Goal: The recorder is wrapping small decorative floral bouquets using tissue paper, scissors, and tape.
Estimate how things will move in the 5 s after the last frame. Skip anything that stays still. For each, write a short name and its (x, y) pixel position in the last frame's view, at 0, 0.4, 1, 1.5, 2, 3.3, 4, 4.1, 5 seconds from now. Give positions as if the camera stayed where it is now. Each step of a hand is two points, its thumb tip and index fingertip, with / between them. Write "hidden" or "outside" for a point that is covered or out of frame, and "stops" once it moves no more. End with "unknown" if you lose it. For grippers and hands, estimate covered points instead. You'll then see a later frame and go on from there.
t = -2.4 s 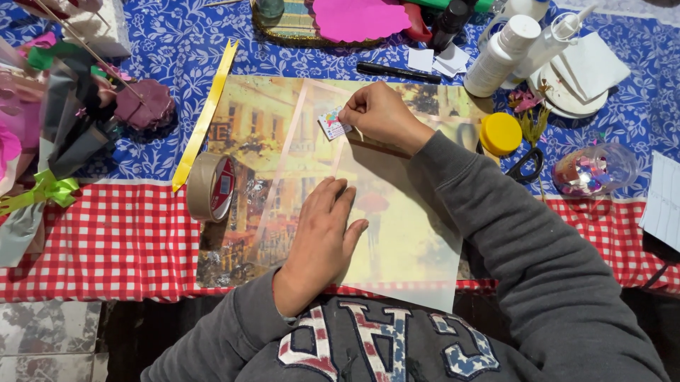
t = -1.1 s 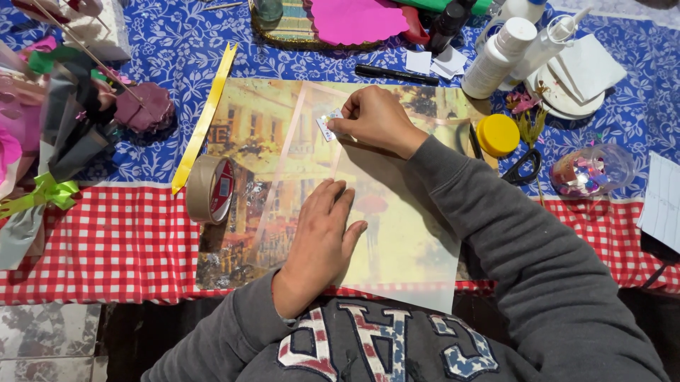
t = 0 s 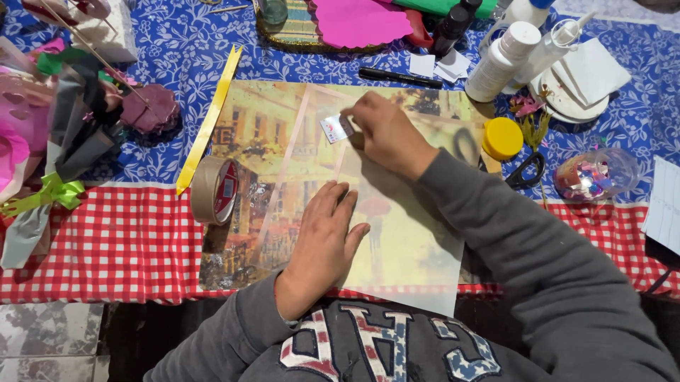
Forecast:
translucent cream wrapping paper: (370, 201) (370, 201) (370, 201) (370, 201) (370, 201) (384, 192) (415, 131) (404, 147) (375, 191)
small square printed sticker: (336, 127) (335, 129) (335, 129) (335, 129) hidden (344, 133) (368, 45) (353, 70) (355, 114)
left hand: (364, 228)/(352, 194) (364, 228)/(353, 193) (364, 228)/(352, 193) (364, 230)/(354, 196) (363, 230)/(353, 194) (331, 271)/(325, 265) (349, 261)/(286, 191) (348, 250)/(296, 183) (373, 278)/(375, 231)
right hand: (354, 129)/(345, 114) (357, 144)/(344, 109) (370, 158)/(354, 137) (343, 181)/(329, 130) (326, 177)/(320, 121) (438, 285)/(415, 258) (516, 218)/(505, 207) (474, 229)/(464, 223) (419, 261)/(405, 256)

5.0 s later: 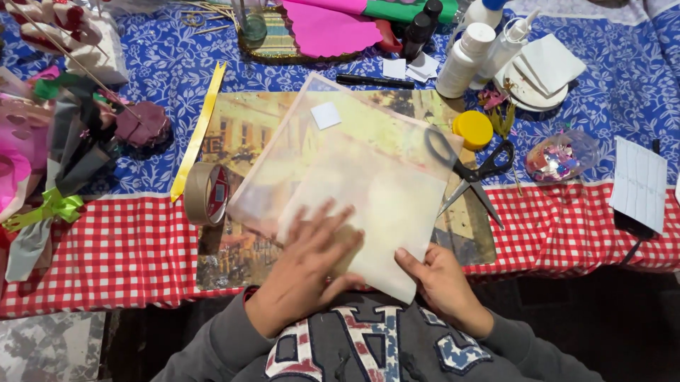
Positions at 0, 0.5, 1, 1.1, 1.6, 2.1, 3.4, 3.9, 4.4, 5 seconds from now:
small square printed sticker: (326, 116) (353, 108) (348, 108) stops
small magenta scalloped tissue square: (329, 33) (329, 33) (329, 33) (329, 33) (324, 32) (343, 9) (352, 181) (343, 119) (342, 126) (344, 125)
left hand: (355, 269)/(352, 222) (335, 265)/(358, 236) (332, 259)/(351, 231) (330, 259)/(350, 231) (331, 269)/(345, 229) (335, 277)/(349, 233) (335, 222)/(292, 173) (340, 229)/(330, 195) stops
right hand: (402, 253)/(389, 251) (405, 273)/(400, 287) (424, 139)/(424, 135) (412, 93)/(398, 89) (388, 58)/(363, 45) (406, 30)/(413, 14) (392, 181)/(383, 154) (378, 120)/(371, 94) (380, 134)/(372, 106) (376, 124)/(375, 98)

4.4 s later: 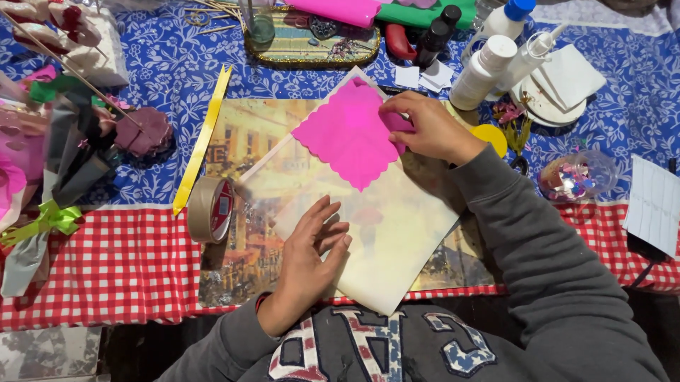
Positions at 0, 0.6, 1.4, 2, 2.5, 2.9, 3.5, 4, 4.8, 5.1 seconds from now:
small magenta scalloped tissue square: (351, 132) (354, 132) (343, 123) (349, 151) (354, 138) (354, 125) (356, 133) stops
left hand: (346, 239)/(338, 205) (346, 240)/(338, 207) (345, 242)/(338, 210) (348, 242)/(341, 211) (348, 243)/(340, 210) (348, 243)/(341, 210) (348, 243)/(341, 211) (348, 244)/(339, 211) (345, 242)/(343, 222) (344, 240)/(342, 222)
right hand: (389, 140)/(382, 112) (387, 131)/(386, 104) (359, 73)/(364, 69) (362, 174)/(361, 164) (365, 164)/(370, 153) (365, 161)/(360, 142) (367, 176)/(350, 139) (363, 184)/(348, 144) (611, 348)/outside unknown

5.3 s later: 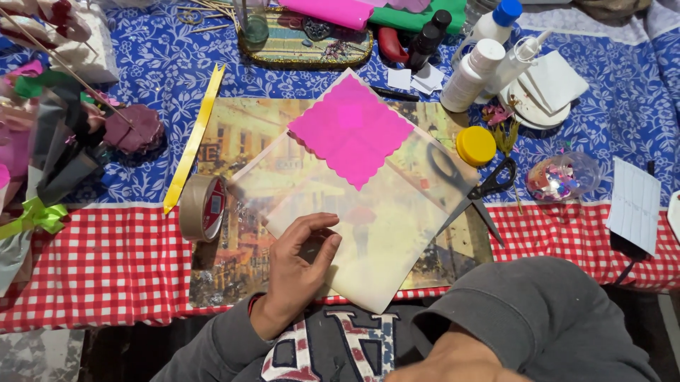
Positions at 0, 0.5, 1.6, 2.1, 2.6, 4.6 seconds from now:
small magenta scalloped tissue square: (351, 131) (351, 131) (351, 131) (351, 131) (351, 130) (351, 107)
left hand: (337, 237)/(335, 219) (339, 239)/(337, 223) (344, 245)/(341, 230) stops

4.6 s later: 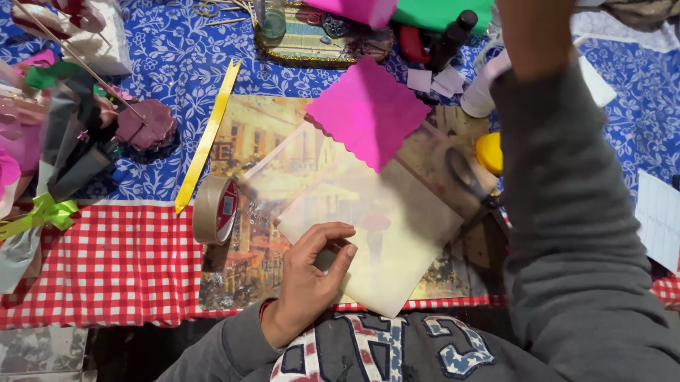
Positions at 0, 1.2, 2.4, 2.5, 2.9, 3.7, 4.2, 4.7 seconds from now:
large light pink tissue sheet: hidden (354, 194) (28, 164) (31, 167) (50, 183) (52, 189) stops
roll of clear tape: (216, 210) (216, 210) (216, 210) (216, 210) (216, 210) (214, 210) (235, 232) (241, 182)
left hand: (352, 248)/(350, 233) (327, 251)/(322, 235) outside outside (7, 267)/outside (234, 257)/(189, 216) (248, 282)/(231, 271) (246, 303)/(248, 302)
right hand: (485, 38)/(471, 27) (385, 334)/(369, 312) (386, 295)/(376, 281) (381, 298)/(370, 284) (364, 292)/(354, 281) (223, 235)/(211, 209) (251, 271)/(220, 222) (241, 222)/(225, 182)

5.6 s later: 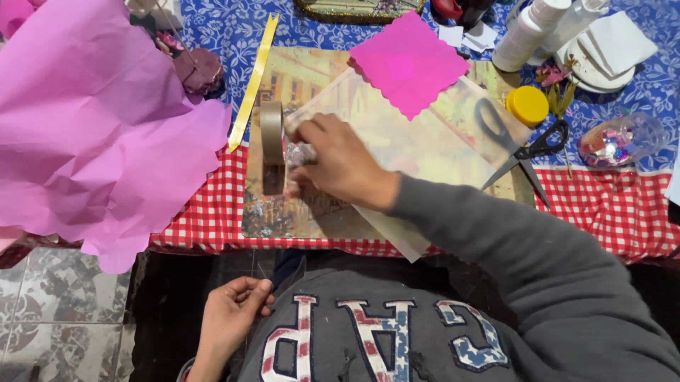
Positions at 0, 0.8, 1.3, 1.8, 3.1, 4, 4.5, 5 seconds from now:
black-handled scissors: (521, 155) (521, 155) (528, 170) (641, 244) (324, 283) (292, 278) (342, 283) (579, 205)
left hand: (267, 285)/(270, 291) (256, 276)/(259, 274) (257, 278)/(258, 282) (258, 277)/(259, 281) (247, 285)/(252, 289) (251, 285)/(255, 289) (251, 305)/(250, 311) (382, 217)/(381, 211)
right hand: (297, 172)/(299, 140) (550, 198)/(560, 188) (540, 188)/(549, 173) (664, 224)/(656, 225) (357, 308)/(351, 290) (301, 302)/(322, 297) (374, 325)/(365, 273) (583, 247)/(614, 222)

